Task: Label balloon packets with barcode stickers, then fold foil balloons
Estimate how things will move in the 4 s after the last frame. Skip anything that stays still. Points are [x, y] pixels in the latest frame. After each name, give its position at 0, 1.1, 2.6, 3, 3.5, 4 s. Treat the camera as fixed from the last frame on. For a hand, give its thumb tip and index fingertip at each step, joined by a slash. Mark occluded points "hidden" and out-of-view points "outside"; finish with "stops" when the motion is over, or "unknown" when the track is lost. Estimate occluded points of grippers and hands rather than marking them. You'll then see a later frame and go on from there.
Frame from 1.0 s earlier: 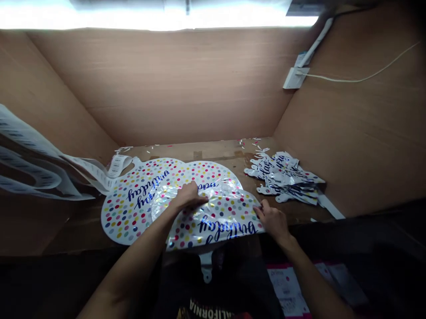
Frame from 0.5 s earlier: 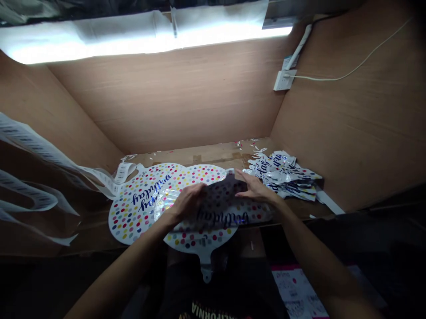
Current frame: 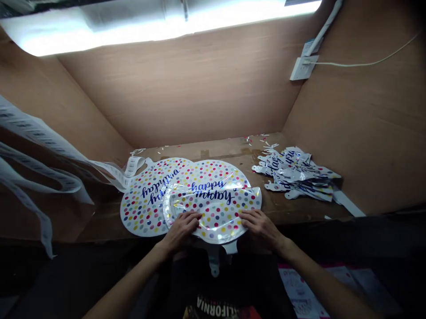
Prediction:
polka-dot birthday foil balloon: [216, 213] [221, 218] [223, 225] [313, 173] [307, 173] [307, 173]
polka-dot birthday foil balloon: [210, 177] [210, 177] [210, 177] [205, 198] [211, 199] [205, 180]
left hand: [193, 227]/[201, 224] [219, 208]/[217, 211] [224, 208]/[220, 217] [209, 228]/[205, 225] [207, 215]/[203, 223] [201, 232]/[198, 223]
right hand: [246, 222]/[241, 223] [232, 207]/[229, 201] [227, 206]/[228, 212] [307, 155]/[315, 154] [248, 197]/[244, 181] [218, 168]/[220, 170]

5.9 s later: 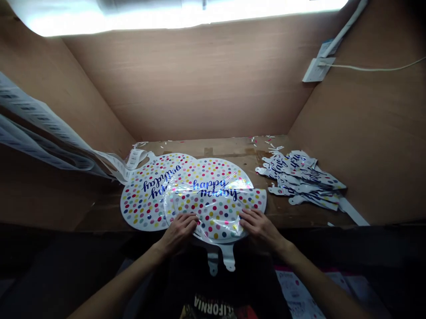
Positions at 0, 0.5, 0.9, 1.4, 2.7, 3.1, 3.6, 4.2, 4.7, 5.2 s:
polka-dot birthday foil balloon: [218, 211] [225, 202] [226, 211] [233, 229] hidden [307, 174] stops
polka-dot birthday foil balloon: [212, 173] [212, 173] [212, 173] [212, 173] [212, 173] [212, 193] [207, 196] [197, 198] [201, 179] [210, 179]
left hand: [194, 225]/[199, 227] [212, 199]/[208, 194] [225, 199]/[223, 201] [218, 204]/[219, 208] [214, 218]/[208, 225] [209, 226]/[207, 229] [208, 213]/[203, 221] [199, 216]/[203, 219] [202, 199]/[204, 192] [194, 187]/[184, 179]
right hand: [249, 225]/[240, 222] [243, 201]/[247, 205] [240, 202]/[238, 197] [238, 204]/[244, 206] unknown

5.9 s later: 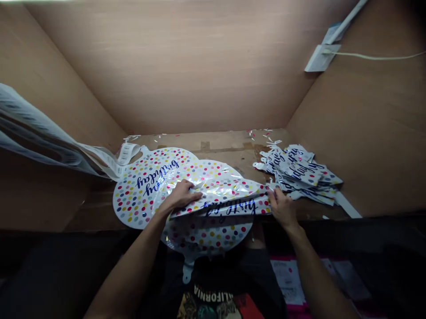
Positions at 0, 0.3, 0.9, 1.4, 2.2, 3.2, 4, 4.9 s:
polka-dot birthday foil balloon: [223, 195] [217, 205] [228, 195] [214, 209] [212, 206] [233, 209] [222, 213] [227, 221]
left hand: [200, 194]/[193, 192] [190, 193]/[185, 199] [190, 201]/[196, 198] [183, 225]/[191, 222] [186, 226]/[194, 226] [222, 205]/[225, 207] [212, 207]/[215, 205] [210, 209]/[208, 217]
right hand: [268, 193]/[270, 198] [262, 199]/[265, 203] [251, 194]/[247, 175] [244, 223]/[236, 221] [245, 222]/[239, 222] [239, 204]/[234, 200] [231, 197]/[227, 196] [244, 192]/[244, 196]

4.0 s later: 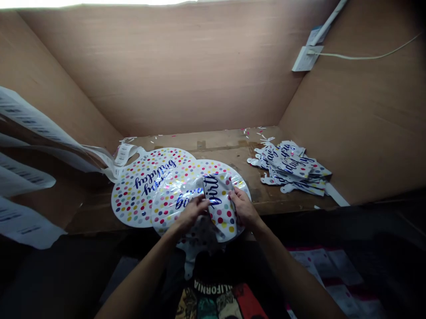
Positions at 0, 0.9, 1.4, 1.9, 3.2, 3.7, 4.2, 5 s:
polka-dot birthday foil balloon: [218, 206] [223, 213] [295, 161] stops
polka-dot birthday foil balloon: [183, 197] [183, 197] [203, 193] [194, 198] [195, 183] [197, 173] [213, 175] [226, 177]
left hand: [210, 200]/[212, 200] [207, 204]/[206, 211] [201, 215]/[208, 203] [201, 212]/[198, 212] [173, 193]/[176, 194] [176, 172]/[170, 167] [189, 175]/[184, 167] [198, 188]/[200, 191]
right hand: [227, 191]/[224, 191] [239, 186]/[239, 190] [279, 166]/[282, 160] [221, 229]/[216, 210] [245, 206]/[234, 202] [234, 166]/[238, 171] [256, 177]/[260, 179] [254, 177]/[247, 173]

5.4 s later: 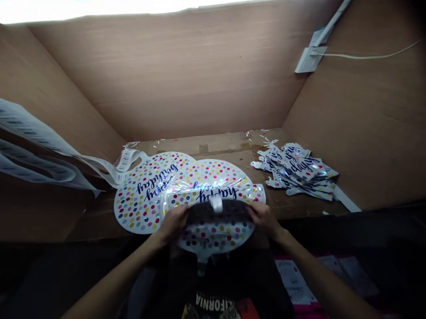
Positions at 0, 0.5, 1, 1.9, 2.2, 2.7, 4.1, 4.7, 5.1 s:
polka-dot birthday foil balloon: [215, 204] [229, 204] [231, 219] [226, 238] [267, 186] [299, 164] hidden hidden hidden
polka-dot birthday foil balloon: [213, 232] [213, 232] [213, 232] [213, 232] [213, 232] [213, 232] [201, 206] [201, 181] [217, 182]
pile of folded balloons: [297, 170] [297, 170] [297, 170] [297, 170] [297, 170] [290, 165] [270, 145] stops
left hand: [190, 212]/[192, 217] [222, 202]/[219, 203] [216, 206]/[214, 206] [228, 215]/[222, 225] [227, 205]/[217, 215] [199, 235]/[206, 222] [175, 222]/[176, 212] [172, 181]/[172, 184] [192, 186]/[187, 177]
right hand: [245, 209]/[244, 212] [250, 197]/[254, 194] [240, 204]/[238, 202] [236, 217]/[235, 219] [279, 172]/[273, 173] [284, 171]/[297, 165] [234, 200]/[234, 206] [236, 178]/[242, 184] [252, 183]/[255, 185]

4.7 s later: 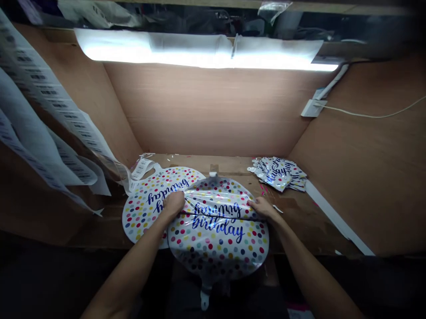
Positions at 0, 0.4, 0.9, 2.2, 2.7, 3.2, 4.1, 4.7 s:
polka-dot birthday foil balloon: [216, 198] [230, 202] [238, 226] [238, 227] [248, 241] [242, 249] [306, 178] [294, 184]
polka-dot birthday foil balloon: [218, 237] [218, 237] [218, 237] [218, 237] [218, 237] [218, 237] [218, 237] [220, 210]
left hand: [185, 194]/[183, 197] [203, 202]/[199, 192] [226, 213]/[222, 208] [232, 218]/[229, 217] [235, 227]/[233, 229] [237, 239]/[236, 235] [220, 240]/[224, 240] [220, 250]/[220, 236]
right hand: [248, 200]/[253, 208] [262, 207]/[265, 210] [277, 219]/[281, 217] [263, 219]/[267, 220] [254, 229]/[250, 227] [252, 235]/[245, 229] [317, 178]/[316, 180] [255, 199]/[259, 198]

